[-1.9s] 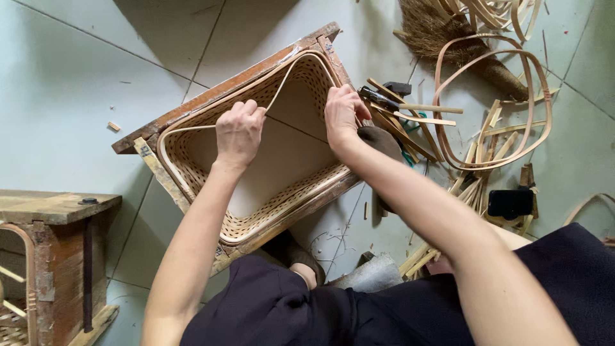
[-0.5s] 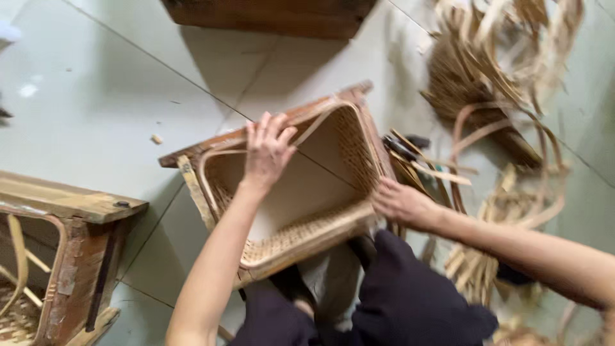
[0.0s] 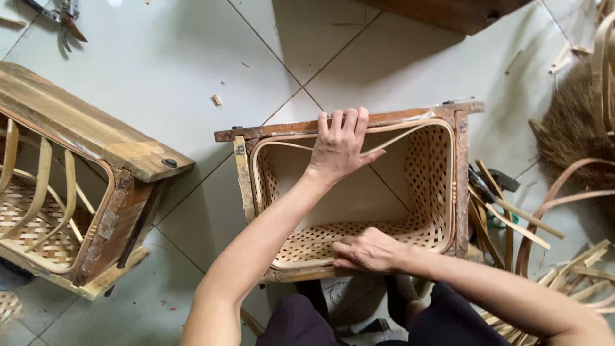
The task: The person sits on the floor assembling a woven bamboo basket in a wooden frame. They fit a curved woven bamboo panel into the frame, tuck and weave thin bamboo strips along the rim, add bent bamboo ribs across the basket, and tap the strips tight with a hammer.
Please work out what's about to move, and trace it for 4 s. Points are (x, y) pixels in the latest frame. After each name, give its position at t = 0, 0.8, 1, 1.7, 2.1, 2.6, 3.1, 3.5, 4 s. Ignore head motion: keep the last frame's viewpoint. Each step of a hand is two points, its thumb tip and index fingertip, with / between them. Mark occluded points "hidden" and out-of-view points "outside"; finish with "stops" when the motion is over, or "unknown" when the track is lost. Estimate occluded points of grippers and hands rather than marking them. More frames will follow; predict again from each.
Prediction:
wooden frame with woven bamboo basket: (351, 195) (343, 198) (344, 197) (332, 197) (331, 195) (328, 196) (341, 191) (351, 189) (353, 187)
thin bamboo rim hoop: (351, 154) (353, 149) (355, 146) (346, 146) (349, 144) (348, 146) (347, 139) (348, 136) (350, 134)
left hand: (384, 150)/(358, 109) (375, 149)/(353, 119) (373, 146)/(352, 122) (371, 191)/(367, 158) (366, 255)/(364, 246) (367, 256)/(364, 247) (369, 272)/(374, 238) (360, 257)/(370, 234) (355, 253)/(373, 237)
right hand: (338, 264)/(345, 254) (331, 259)/(339, 249) (330, 258)/(337, 247) (392, 253)/(393, 242) (424, 247)/(430, 240) (431, 247)/(434, 241) (400, 228)/(393, 219) (247, 198)/(266, 192) (252, 202)/(270, 198)

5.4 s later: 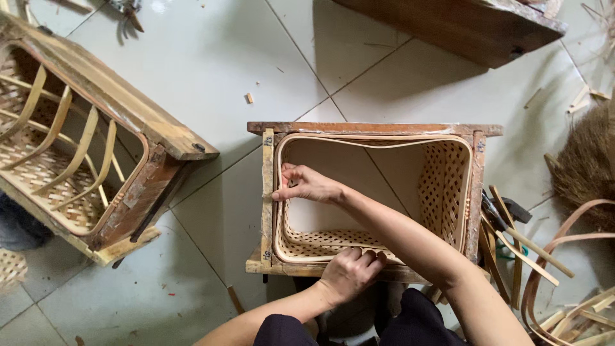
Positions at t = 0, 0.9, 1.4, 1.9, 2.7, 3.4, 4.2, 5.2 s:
wooden frame with woven bamboo basket: (373, 200) (356, 161) (368, 166) (303, 187) (354, 243) (343, 214) (341, 240) (341, 240)
thin bamboo rim hoop: (373, 147) (391, 185) stops
long bamboo rib strip: hidden hidden hidden hidden hidden hidden (318, 190) (403, 231)
left hand: (372, 268)/(378, 259) (331, 234)/(353, 209) (380, 253)/(394, 221) (296, 277)/(315, 255) (394, 264)/(392, 250) (417, 243)/(411, 231) (281, 137)/(292, 136) (429, 248)/(429, 237)
right hand: (274, 199)/(288, 198) (458, 213)/(458, 207) (448, 285)/(451, 281) (523, 315)/(530, 312) (523, 280)/(535, 279) (536, 278)/(549, 270) (365, 132)/(373, 110) (355, 144)/(366, 140)

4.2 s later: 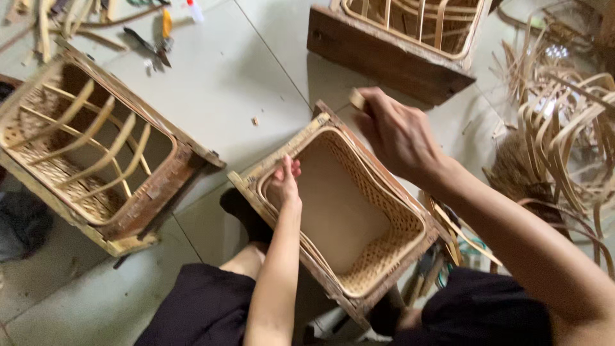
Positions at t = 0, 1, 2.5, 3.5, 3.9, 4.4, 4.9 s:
wooden frame with woven bamboo basket: (341, 211) (341, 211) (341, 211) (341, 211) (338, 220) (322, 224) (338, 211)
long bamboo rib strip: (358, 100) (378, 189) (366, 191) (356, 184) (351, 166) stops
left hand: (283, 154)/(290, 156) (405, 233)/(404, 226) (394, 227)/(392, 222) (383, 213)/(372, 216) (366, 282)/(369, 270) (354, 282)/(356, 269) (430, 270)/(424, 233)
right hand: (361, 118)/(365, 105) (347, 144)/(355, 143) (340, 141)/(342, 140) (342, 164)/(334, 148) (478, 245)/(480, 245) (472, 303)/(473, 297) (503, 164)/(470, 161)

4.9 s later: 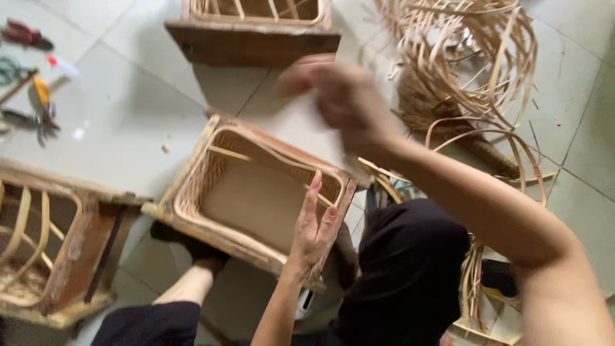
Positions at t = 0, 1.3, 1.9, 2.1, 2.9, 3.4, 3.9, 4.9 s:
wooden frame with woven bamboo basket: (261, 197) (261, 197) (261, 197) (261, 197) (261, 197) (254, 173) (258, 155) (269, 182)
long bamboo rib strip: hidden (285, 209) (272, 194) (271, 200) (265, 183) (268, 166) stops
short bamboo rib strip: (395, 175) (395, 175) (395, 175) (395, 175) (395, 175) (395, 175) (395, 175) (404, 148)
left hand: (333, 208)/(320, 178) (306, 217)/(305, 214) (294, 207)/(297, 207) (291, 207)/(292, 209) (282, 191)/(280, 189) (162, 136)/(161, 128) (255, 222)/(258, 185) (303, 242)/(299, 215)
right hand: (320, 88)/(303, 98) (201, 155)/(212, 148) (219, 169)/(209, 158) (213, 178)/(206, 170) (293, 212)/(292, 201) (310, 247)/(297, 226) (338, 149)/(334, 136) (354, 133)/(355, 127)

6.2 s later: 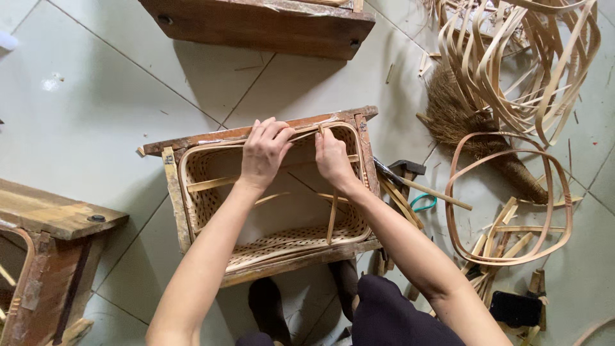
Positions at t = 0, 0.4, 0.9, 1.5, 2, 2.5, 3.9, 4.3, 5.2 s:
short bamboo rib strip: (334, 197) (336, 196) (340, 197) (338, 201) (334, 181) stops
short bamboo rib strip: (434, 193) (434, 193) (434, 193) (434, 193) (440, 209) hidden (311, 207) (312, 198) (305, 203)
left hand: (289, 145)/(291, 130) (288, 141)/(291, 134) (290, 138)/(289, 129) (284, 151)/(283, 138) (291, 276)/(288, 249) (294, 273)/(289, 250) (273, 143)/(271, 133) (272, 138)/(270, 136) (275, 251)/(269, 237)
right hand: (313, 123)/(315, 129) (311, 125)/(316, 131) (313, 140)/(317, 139) (309, 144)/(316, 139) (407, 186)/(403, 175) (387, 131)/(384, 127) (292, 146)/(298, 149) (288, 151)/(293, 147) (381, 182)/(380, 177)

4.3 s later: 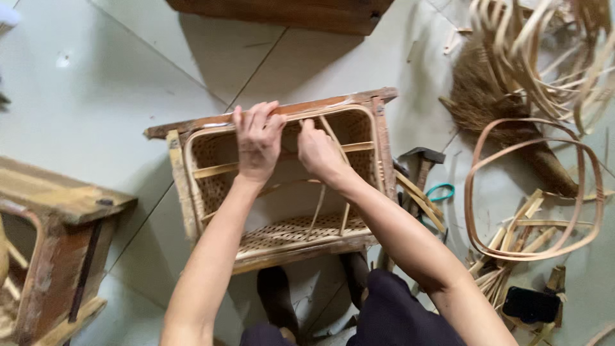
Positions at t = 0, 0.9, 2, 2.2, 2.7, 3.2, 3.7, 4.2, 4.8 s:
wooden frame with woven bamboo basket: (283, 178) (283, 178) (283, 178) (283, 178) (283, 178) (283, 178) (276, 187) (284, 193) (282, 187)
thin bamboo rim hoop: (281, 119) (279, 120) (279, 120) (279, 120) (279, 118) (278, 117) (274, 122) (270, 131) (273, 122)
short bamboo rib strip: (418, 194) (417, 198) (297, 188) (301, 186) (301, 187) (308, 188) (299, 189) (297, 194) (297, 194)
short bamboo rib strip: (423, 207) (423, 207) (423, 207) (423, 207) (423, 207) (423, 207) (423, 207) (413, 201) (258, 206)
left hand: (282, 122)/(280, 119) (284, 240)/(278, 226) (281, 265)/(276, 243) (287, 244)/(275, 223) (275, 124)/(273, 115) (276, 121)/(273, 116) (271, 129)/(267, 125) (219, 150)/(218, 143) (225, 141)/(223, 135)
right hand: (299, 136)/(304, 131) (397, 170)/(396, 164) (291, 126)/(287, 128) (290, 128)/(288, 130) (285, 128)/(292, 127) (288, 140)/(294, 133) (301, 157)/(296, 133) (402, 174)/(400, 166) (253, 135)/(252, 135)

